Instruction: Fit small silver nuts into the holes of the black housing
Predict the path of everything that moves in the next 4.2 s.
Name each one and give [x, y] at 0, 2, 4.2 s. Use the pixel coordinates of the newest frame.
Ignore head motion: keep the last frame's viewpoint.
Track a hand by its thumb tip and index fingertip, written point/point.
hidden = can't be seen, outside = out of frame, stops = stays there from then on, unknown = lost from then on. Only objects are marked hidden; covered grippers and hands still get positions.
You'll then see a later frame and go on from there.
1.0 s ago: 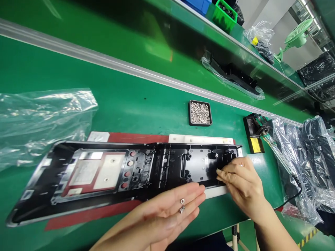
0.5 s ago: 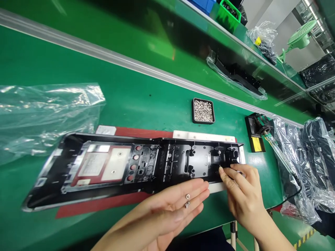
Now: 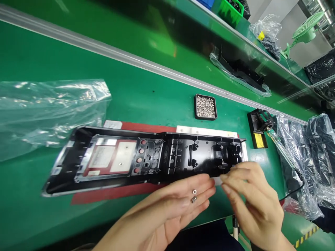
small silver nut: [194, 192] [193, 146] [194, 144]
small silver nut: [194, 199] hidden [194, 165]
left hand: [184, 193]/[202, 178] [187, 186]/[201, 176] [187, 197]/[200, 187]
right hand: [232, 181]/[220, 180] [208, 153]/[194, 151] [235, 172]/[230, 171]

